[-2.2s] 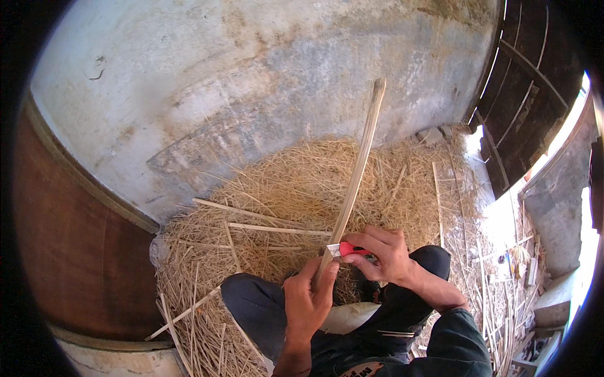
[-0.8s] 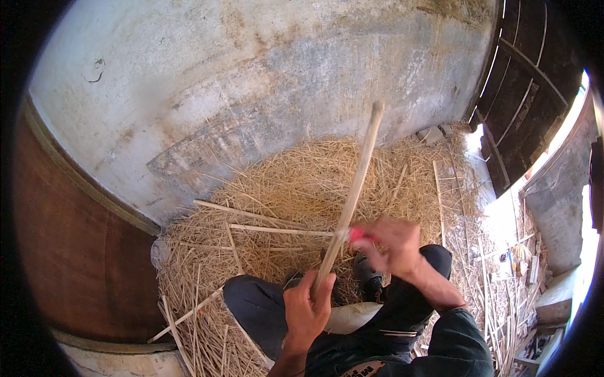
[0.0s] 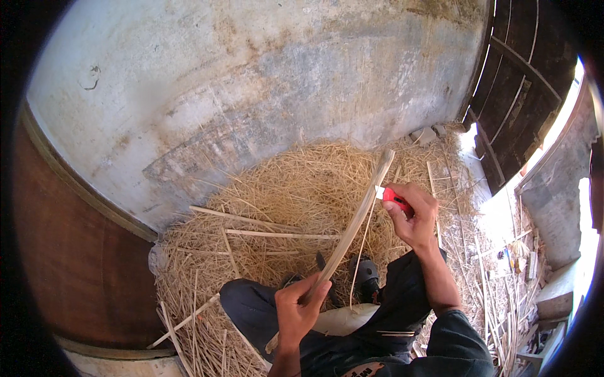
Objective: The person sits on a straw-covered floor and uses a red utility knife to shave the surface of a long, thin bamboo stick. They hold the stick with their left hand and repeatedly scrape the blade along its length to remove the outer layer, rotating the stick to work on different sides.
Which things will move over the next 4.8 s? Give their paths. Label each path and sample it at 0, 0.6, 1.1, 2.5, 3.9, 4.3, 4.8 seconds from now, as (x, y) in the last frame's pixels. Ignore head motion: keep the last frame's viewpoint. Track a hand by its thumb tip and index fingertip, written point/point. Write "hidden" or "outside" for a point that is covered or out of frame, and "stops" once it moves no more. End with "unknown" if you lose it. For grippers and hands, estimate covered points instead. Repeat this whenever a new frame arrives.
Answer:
long thin bamboo stick: (343, 245) (349, 241) (346, 239) (321, 250) (253, 260) (142, 300) (308, 246)
red utility knife: (394, 198) (399, 188) (399, 189) (410, 189) (434, 185) (418, 173) (392, 201)
left hand: (327, 281)/(320, 272) (324, 292)/(325, 284) (318, 288)/(320, 283) (315, 279)/(302, 271) (242, 289)/(235, 285) (132, 306)/(131, 286) (308, 255)/(303, 236)
right hand: (382, 202)/(387, 189) (389, 192)/(394, 179) (387, 192)/(392, 180) (401, 181)/(394, 155) (412, 192)/(406, 191) (397, 175)/(394, 164) (390, 177)/(371, 173)

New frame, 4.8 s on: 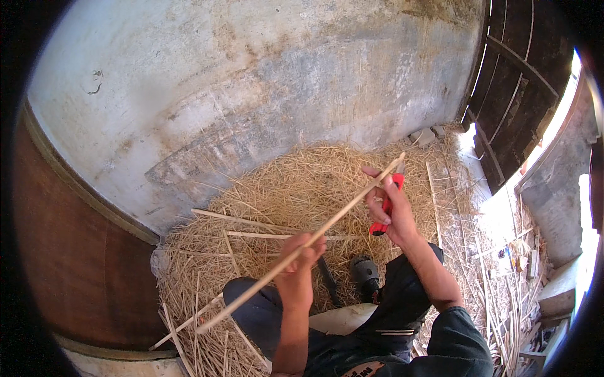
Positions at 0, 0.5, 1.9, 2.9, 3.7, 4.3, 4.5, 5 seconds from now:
long thin bamboo stick: (307, 244) (363, 232) (340, 171) (353, 188) (366, 231) (363, 210) (364, 208) (360, 193)
red utility knife: (389, 200) (420, 188) (345, 249) (363, 218) (418, 163) (395, 191) (395, 191) (372, 238)
left hand: (307, 253)/(302, 234) (294, 282)/(321, 263) (330, 264)/(326, 255) (334, 275)/(330, 270) (328, 306)/(326, 303) (322, 294)/(330, 291) (324, 286)/(328, 279) (328, 275)/(330, 268)
right hand: (386, 176)/(368, 172) (420, 163)/(406, 167) (339, 261)/(341, 241) (355, 226)/(359, 212) (409, 163)/(410, 159) (374, 189)/(369, 180) (371, 193)/(368, 184) (362, 244)/(365, 229)

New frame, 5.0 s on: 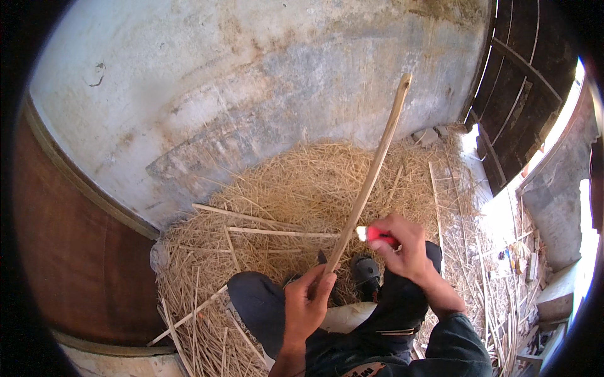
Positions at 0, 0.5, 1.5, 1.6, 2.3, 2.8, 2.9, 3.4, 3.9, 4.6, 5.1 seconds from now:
long thin bamboo stick: (366, 190) (366, 194) (350, 204) (350, 204) (355, 240) (360, 241) (360, 242) (353, 243) (313, 230) (357, 197) (352, 200)
red utility knife: (377, 236) (369, 238) (355, 238) (356, 238) (394, 202) (400, 209) (401, 208) (396, 197) (414, 198) (367, 246) (354, 255)
left hand: (333, 273)/(334, 266) (337, 275)/(333, 268) (320, 287)/(322, 282) (320, 287)/(322, 282) (322, 306)/(321, 298) (329, 291)/(326, 280) (329, 293)/(325, 282) (323, 303)/(318, 291) (290, 288)/(307, 288) (327, 271)/(342, 274) (332, 273)/(337, 287)
right hand: (368, 242)/(371, 227) (360, 248)/(364, 230) (348, 244)/(351, 230) (348, 245)/(350, 230) (385, 207)/(389, 196) (391, 213)/(396, 201) (391, 213)/(396, 201) (396, 192)/(399, 184) (410, 196)/(415, 189) (357, 255)/(361, 237) (350, 264)/(351, 247)

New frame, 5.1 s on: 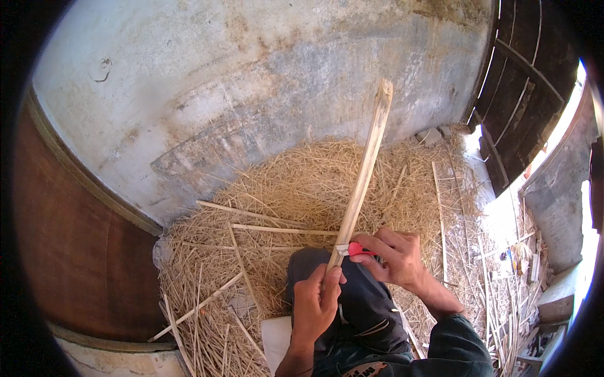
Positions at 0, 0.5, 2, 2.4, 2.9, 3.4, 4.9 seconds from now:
long thin bamboo stick: (358, 195) (359, 207) (370, 219) (370, 207) (368, 211) (364, 227) (356, 221)
red utility knife: (359, 249) (372, 233) (397, 214) (368, 247) (366, 250) (386, 225) (361, 254)
left hand: (337, 267)/(341, 281) (336, 277)/(338, 293) (344, 269)/(349, 275) (344, 266)/(347, 270) (345, 268)/(345, 275) (338, 281)/(338, 289) (339, 270)/(332, 284)
right hand: (355, 259)/(357, 242) (364, 245)/(367, 229) (380, 215)/(378, 206) (360, 256)/(364, 238) (359, 258)/(364, 239) (381, 227)/(386, 213) (355, 262)/(358, 244)

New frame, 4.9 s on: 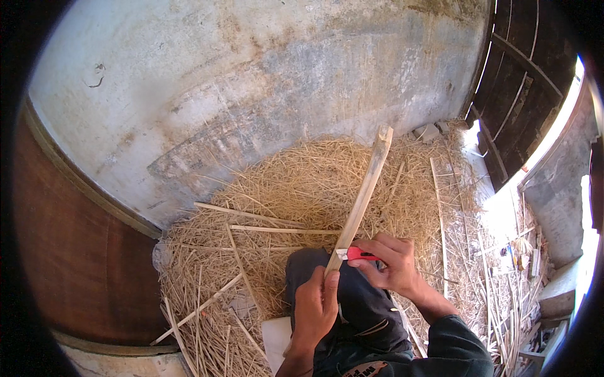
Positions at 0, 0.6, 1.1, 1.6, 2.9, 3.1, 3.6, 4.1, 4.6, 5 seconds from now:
long thin bamboo stick: (353, 221) (352, 224) (351, 243) (354, 222) (356, 251) (356, 250) (358, 252) (325, 252) (335, 256) (305, 239)
red utility knife: (358, 254) (359, 251) (417, 188) (355, 258) (396, 210) (398, 209) (401, 211) (430, 179) (399, 203) (413, 193)
left hand: (336, 271)/(330, 286) (332, 273)/(327, 289) (328, 291)/(327, 303) (336, 274)/(328, 288) (331, 299)/(330, 313) (332, 299)/(328, 313) (329, 298)/(328, 313) (309, 291)/(307, 304) (317, 288)/(310, 296) (292, 282)/(291, 289)
right hand: (352, 263)/(355, 245) (353, 258)/(357, 242) (409, 191)/(409, 184) (348, 266)/(352, 250) (382, 214)/(393, 201) (384, 213)/(394, 201) (391, 212)/(398, 200) (425, 180)/(417, 179) (378, 211)/(375, 207) (402, 195)/(401, 185)

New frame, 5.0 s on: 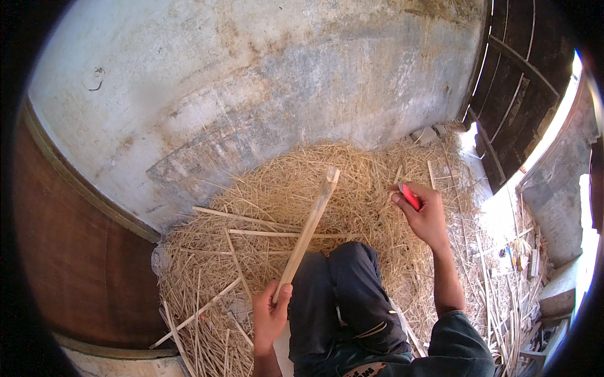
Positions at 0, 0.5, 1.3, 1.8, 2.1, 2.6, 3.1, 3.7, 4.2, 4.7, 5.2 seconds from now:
long thin bamboo stick: (303, 243) (349, 239) (349, 220) (348, 227) (352, 242) (345, 238) (351, 232) (349, 261) (351, 235) (346, 244) (346, 255)
red utility knife: (410, 196) (395, 216) (354, 255) (363, 238) (392, 199) (372, 243) (360, 247) (430, 167) (357, 258) (368, 237) (389, 210)
left hand: (290, 286)/(289, 292) (327, 276)/(323, 277) (332, 268)/(331, 276) (328, 273)/(330, 288) (327, 289)/(331, 303) (321, 283)/(325, 300) (328, 280)/(329, 291) (324, 305)/(321, 314) (333, 280)/(328, 292) (327, 288)/(323, 299) (320, 303)/(322, 319)
right hand: (398, 199)/(397, 189) (367, 221)/(364, 210) (349, 264)/(350, 245) (359, 246)/(362, 229) (385, 204)/(390, 189) (367, 245)/(370, 232) (352, 257)/(354, 242) (425, 171)/(423, 167) (351, 266)/(355, 250) (365, 241)/(368, 226) (391, 201)/(396, 192)

